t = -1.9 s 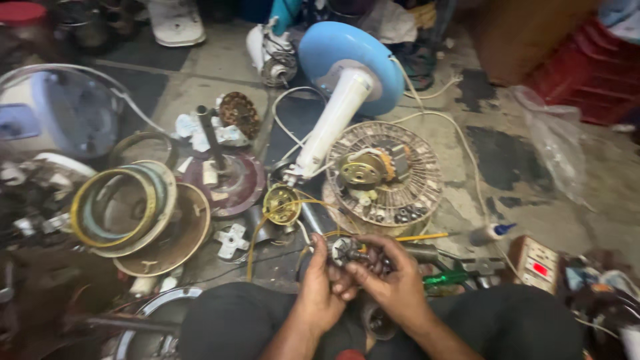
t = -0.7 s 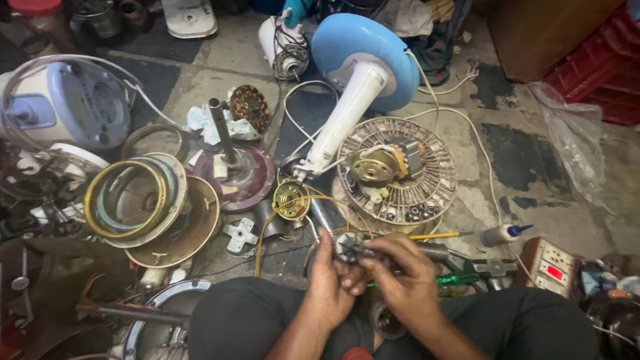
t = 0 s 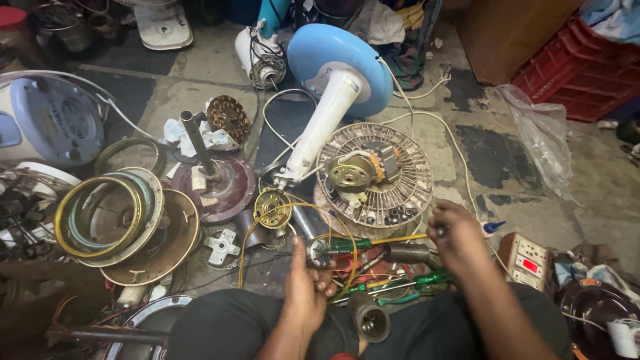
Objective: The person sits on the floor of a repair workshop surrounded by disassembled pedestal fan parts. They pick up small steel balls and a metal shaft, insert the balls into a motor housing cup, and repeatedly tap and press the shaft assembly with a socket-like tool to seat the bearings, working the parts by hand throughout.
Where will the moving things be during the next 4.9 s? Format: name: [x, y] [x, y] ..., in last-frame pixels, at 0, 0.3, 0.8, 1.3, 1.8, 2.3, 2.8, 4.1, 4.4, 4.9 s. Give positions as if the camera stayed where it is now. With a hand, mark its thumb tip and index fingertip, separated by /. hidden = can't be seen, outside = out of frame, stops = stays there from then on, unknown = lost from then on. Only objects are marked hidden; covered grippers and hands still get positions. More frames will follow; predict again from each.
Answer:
metal rotor with shaft: [317, 254] [320, 253] [322, 253] [324, 251] [338, 254] [340, 254] [336, 253] [319, 248] [351, 268] [350, 272]
small steel bushing: [440, 230] [420, 243] [387, 246] [370, 255] [352, 258] [354, 256] [350, 257] [401, 259] [399, 232] [387, 237]
left hand: [294, 239]/[322, 251] [297, 238]/[324, 247] [299, 237]/[327, 249] [302, 235]/[326, 247] [319, 239]/[338, 255] [320, 241]/[340, 257] [313, 239]/[337, 261] [326, 236]/[326, 248] [369, 270]/[346, 260] [364, 277]/[342, 263]
right hand: [435, 215]/[435, 200] [426, 230]/[405, 231] [393, 248]/[382, 242] [371, 267]/[368, 247] [353, 267]/[354, 249] [354, 264]/[360, 252] [351, 270]/[354, 248] [394, 263]/[399, 250] [401, 241]/[398, 226] [389, 249]/[385, 231]

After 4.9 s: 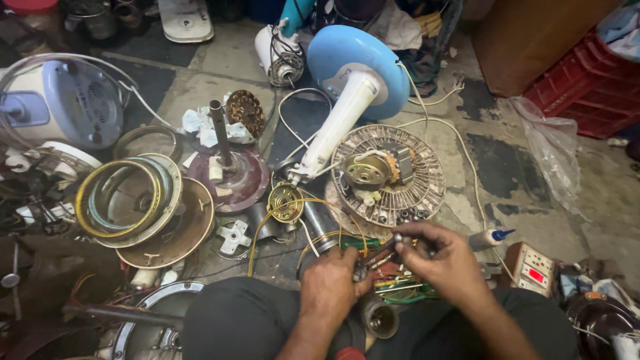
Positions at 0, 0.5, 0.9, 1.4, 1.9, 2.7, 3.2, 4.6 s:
metal rotor with shaft: [358, 271] [353, 259] [360, 261] [358, 265] [358, 262] [329, 257] [330, 245] [347, 252]
small steel bushing: [397, 238] [406, 232] [382, 246] [372, 254] [375, 251] [408, 251] [428, 252] [359, 255]
left hand: [371, 277]/[351, 261] [366, 261]/[343, 242] [367, 276]/[354, 240] [369, 281]/[355, 246] [372, 275]/[353, 246] [349, 258]/[331, 255] [309, 231]/[329, 246] [325, 237]/[350, 250]
right hand: [399, 250]/[395, 232] [411, 242]/[405, 230] [384, 253]/[383, 243] [377, 260]/[377, 249] [373, 255]/[375, 241] [535, 247]/[523, 241] [432, 262]/[426, 244] [360, 266]/[364, 247]

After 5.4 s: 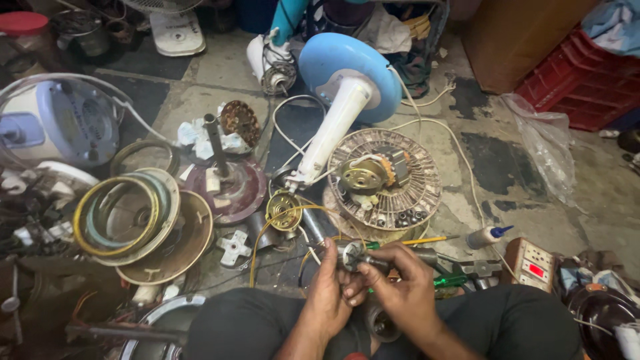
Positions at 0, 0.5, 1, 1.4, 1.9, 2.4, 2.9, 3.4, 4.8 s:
metal rotor with shaft: [350, 256] [322, 257] [313, 259] [316, 260] [318, 255] [325, 263] [328, 267] [313, 267] [324, 271]
small grimy open jar: [380, 321] [380, 321] [380, 321] [380, 321] [396, 286] [362, 297] [374, 297] [363, 298] [382, 315]
handful of steel ball bushings: hidden hidden hidden hidden hidden hidden hidden [409, 299] [429, 284]
left hand: [326, 244]/[357, 257] [305, 243]/[323, 256] [296, 243]/[311, 252] [300, 244]/[315, 256] [303, 243]/[315, 248] [313, 260]/[323, 244] [325, 270]/[321, 253] [301, 258]/[307, 250] [312, 260]/[324, 257]
right hand: [365, 267]/[371, 254] [608, 213]/[637, 201] [434, 280]/[431, 266] [385, 341]/[384, 299] [433, 274]/[418, 268] [387, 273]/[371, 272] [395, 268]/[387, 270] [406, 275]/[389, 270] [427, 259]/[406, 254]

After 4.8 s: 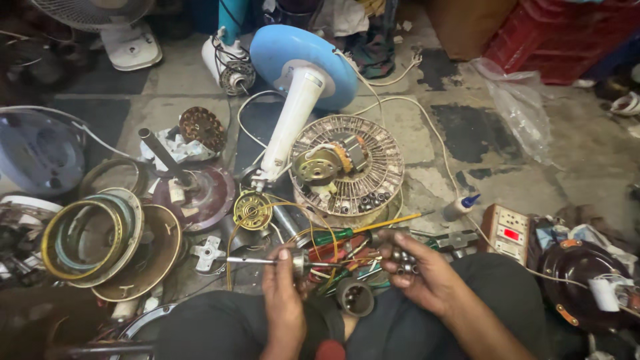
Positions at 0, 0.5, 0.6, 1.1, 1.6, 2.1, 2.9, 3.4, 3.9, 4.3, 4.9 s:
metal rotor with shaft: [297, 263] [330, 269] [329, 270] [289, 274] [262, 284] [285, 269] [317, 218] [318, 226] [319, 228] [318, 227] [303, 245]
handful of steel ball bushings: [404, 261] [392, 265] [390, 264] [386, 268] [393, 202] [404, 206] [386, 216] [365, 230] [367, 226] [366, 227] [386, 207]
left hand: [284, 255]/[297, 249] [319, 259]/[330, 251] [320, 259]/[329, 251] [275, 266]/[288, 257] [249, 274]/[259, 266] [274, 260]/[284, 253] [313, 215]/[316, 202] [321, 226]/[317, 208] [309, 225]/[320, 215] [308, 225]/[321, 221] [323, 248]/[299, 236]
right hand: [399, 237]/[380, 235] [394, 237]/[373, 240] [391, 236]/[369, 241] [381, 239]/[372, 245] [389, 181]/[383, 176] [405, 190]/[386, 182] [374, 220]/[363, 209] [348, 228]/[341, 232] [349, 231]/[342, 218] [348, 230]/[343, 220] [374, 207]/[369, 198]

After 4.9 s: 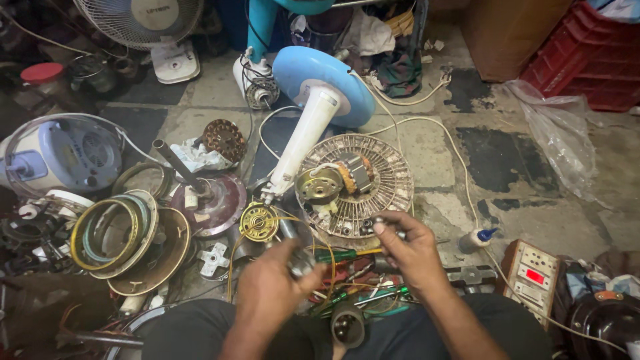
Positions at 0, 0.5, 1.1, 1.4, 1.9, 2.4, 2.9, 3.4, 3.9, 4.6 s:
metal rotor with shaft: [301, 263] [316, 284] [299, 288] [312, 289] stops
handful of steel ball bushings: [392, 232] [389, 246] [375, 261] [361, 275] [363, 273] [362, 275] [362, 277] [496, 246] [453, 266] hidden
left hand: [321, 269]/[298, 253] [329, 297]/[313, 263] [310, 303]/[296, 268] [324, 301]/[312, 264] [327, 296]/[314, 268] [328, 296]/[314, 268] [330, 293]/[315, 267] [327, 296]/[312, 260] [325, 297]/[312, 265] [329, 295]/[317, 266]
right hand: [379, 231]/[376, 221] [371, 252]/[365, 242] [350, 273]/[347, 257] [339, 285]/[339, 269] [341, 278]/[338, 268] [337, 280]/[336, 270] [337, 282]/[336, 269] [508, 198]/[496, 224] [458, 238]/[435, 230] [384, 238]/[383, 230]

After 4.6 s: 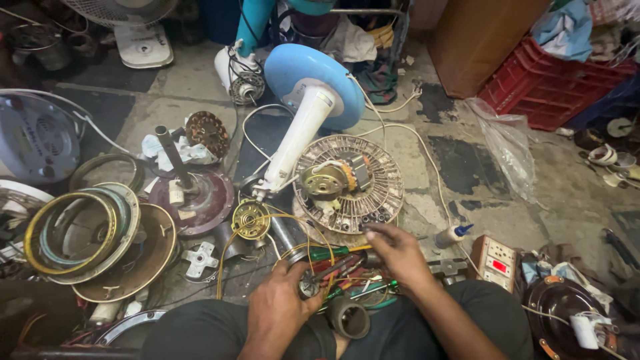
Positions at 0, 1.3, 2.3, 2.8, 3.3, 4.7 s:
handful of steel ball bushings: hidden [377, 261] [362, 269] [388, 226] [409, 245] [362, 270]
right hand: [371, 235]/[368, 228] [362, 263]/[355, 253] [340, 277]/[339, 262] [373, 225]/[373, 215] [406, 217]/[392, 217] [338, 282]/[333, 268]

